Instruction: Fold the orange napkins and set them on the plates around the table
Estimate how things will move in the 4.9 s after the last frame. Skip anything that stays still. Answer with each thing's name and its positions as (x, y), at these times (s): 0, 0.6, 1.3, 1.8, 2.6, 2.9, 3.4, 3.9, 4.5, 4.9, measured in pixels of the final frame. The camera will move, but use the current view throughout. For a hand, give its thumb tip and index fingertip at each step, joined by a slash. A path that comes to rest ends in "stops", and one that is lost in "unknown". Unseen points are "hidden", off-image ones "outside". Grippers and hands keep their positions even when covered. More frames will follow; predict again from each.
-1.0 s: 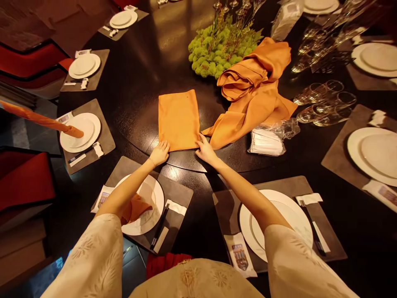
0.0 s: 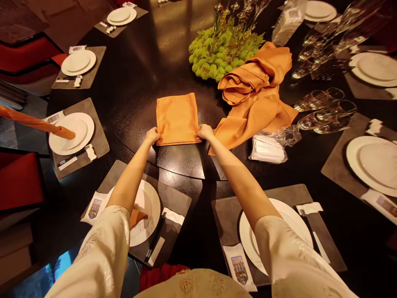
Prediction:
orange cloth napkin: (177, 120) (179, 129) (177, 137) (178, 131) (180, 131) (182, 130) (184, 133) (182, 145) (178, 157) (178, 152)
left hand: (160, 140)/(158, 134) (159, 138)/(156, 139) (166, 157)/(168, 147) (157, 137)/(156, 137) (172, 135)/(174, 127) (170, 125)/(173, 122) (181, 135)/(178, 132) (177, 145)/(178, 143) (176, 155)/(176, 156) (178, 159)/(176, 152)
right hand: (199, 138)/(199, 134) (202, 141)/(203, 142) (198, 154)/(195, 150) (199, 136)/(200, 135) (189, 135)/(190, 133) (185, 138)/(186, 137) (185, 144)/(186, 142) (192, 155)/(187, 155) (179, 170)/(175, 167) (183, 155)/(180, 158)

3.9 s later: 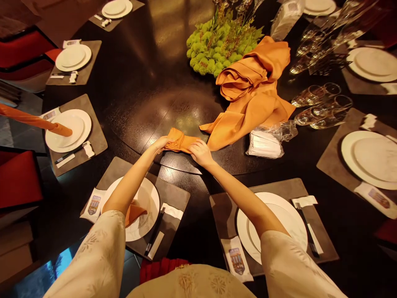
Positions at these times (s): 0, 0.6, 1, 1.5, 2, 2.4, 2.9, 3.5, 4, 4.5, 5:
orange cloth napkin: (180, 142) (177, 153) (176, 149) (175, 155) (174, 147) (171, 151) (173, 155) (172, 148) (176, 144) (176, 147) hidden
left hand: (175, 141)/(176, 139) (174, 151)/(175, 152) (177, 155)/(175, 148) (171, 150)/(174, 146) (175, 145)/(173, 145) (172, 144)/(173, 144) (171, 146)/(173, 143) (166, 142)/(169, 138) (168, 149)/(173, 147) (166, 160)/(173, 151) (218, 206)/(213, 181)
right hand: (190, 151)/(186, 151) (178, 166)/(174, 163) (181, 151)/(179, 154) (186, 158)/(180, 158) (182, 143)/(182, 144) (176, 150)/(168, 145) (181, 172)/(176, 155) (175, 150)/(176, 150) unknown

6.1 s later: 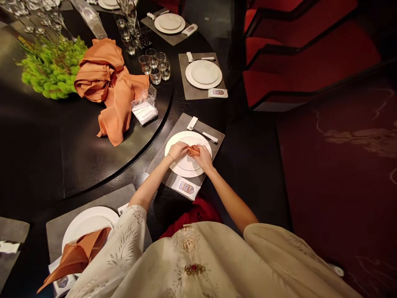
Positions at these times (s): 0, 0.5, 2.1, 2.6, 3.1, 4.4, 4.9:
orange cloth napkin: (130, 88) (130, 88) (52, 97) (107, 90) (94, 89) (34, 60) (54, 101)
right hand: (190, 154)/(194, 147) (209, 142)/(211, 135) unknown

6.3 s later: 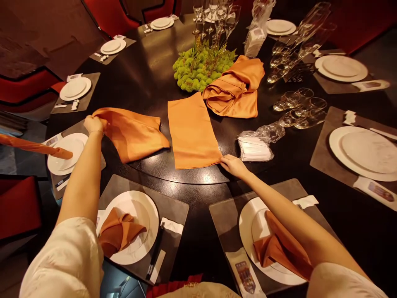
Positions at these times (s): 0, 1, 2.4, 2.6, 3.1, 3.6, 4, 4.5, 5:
orange cloth napkin: (192, 132) (190, 132) (192, 153) (192, 149) (192, 148) (193, 147) (192, 159) (192, 162) (192, 157)
orange cloth napkin: (133, 134) (126, 133) stops
left hand: (103, 121)/(103, 119) (172, 158)/(169, 157) (174, 184)/(176, 178) (170, 175)/(170, 173) (170, 171)/(170, 165) (172, 165)/(170, 164) (169, 172)/(169, 167) (172, 183)/(176, 178) (169, 169)/(168, 165)
right hand: (221, 162)/(220, 164) (212, 159)/(214, 159) (213, 186)/(211, 181) (215, 174)/(215, 173) (215, 170)/(215, 165) (215, 162)/(217, 166) (213, 178)/(211, 176) (214, 182)/(212, 179) (213, 169)/(216, 163)

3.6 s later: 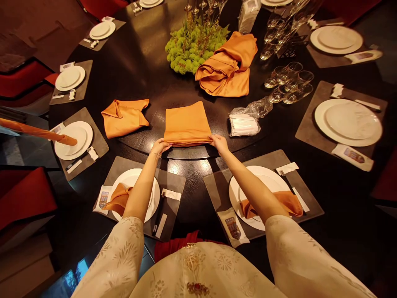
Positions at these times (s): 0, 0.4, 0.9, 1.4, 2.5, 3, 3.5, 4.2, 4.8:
orange cloth napkin: (187, 125) (187, 137) (188, 139) (188, 136) (188, 138) (187, 141) (176, 142) (179, 142) (181, 141)
left hand: (170, 143)/(167, 142) (167, 149)/(167, 145) (170, 159)/(174, 155) (167, 148)/(166, 144) unknown
right hand: (208, 137)/(210, 141) (207, 151)/(206, 151) (208, 156)/(206, 153) (207, 145)/(210, 140) (207, 142)/(212, 145) (204, 146)/(210, 140) (165, 143)/(166, 139) (181, 144)/(182, 141) (192, 138)/(190, 135)

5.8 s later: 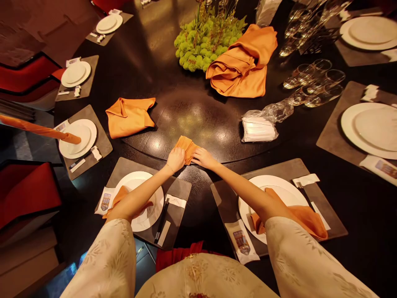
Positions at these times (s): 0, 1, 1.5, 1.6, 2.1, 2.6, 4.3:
orange cloth napkin: (186, 149) (185, 148) (242, 192) (282, 199) outside outside outside
left hand: (184, 157)/(183, 155) (178, 168)/(184, 157) (242, 192)/(230, 170) (269, 192)/(263, 177) outside outside (345, 140)/(339, 137)
right hand: (190, 160)/(190, 158) (182, 148)/(185, 146) (249, 186)/(263, 156) (283, 196)/(317, 169) outside outside outside

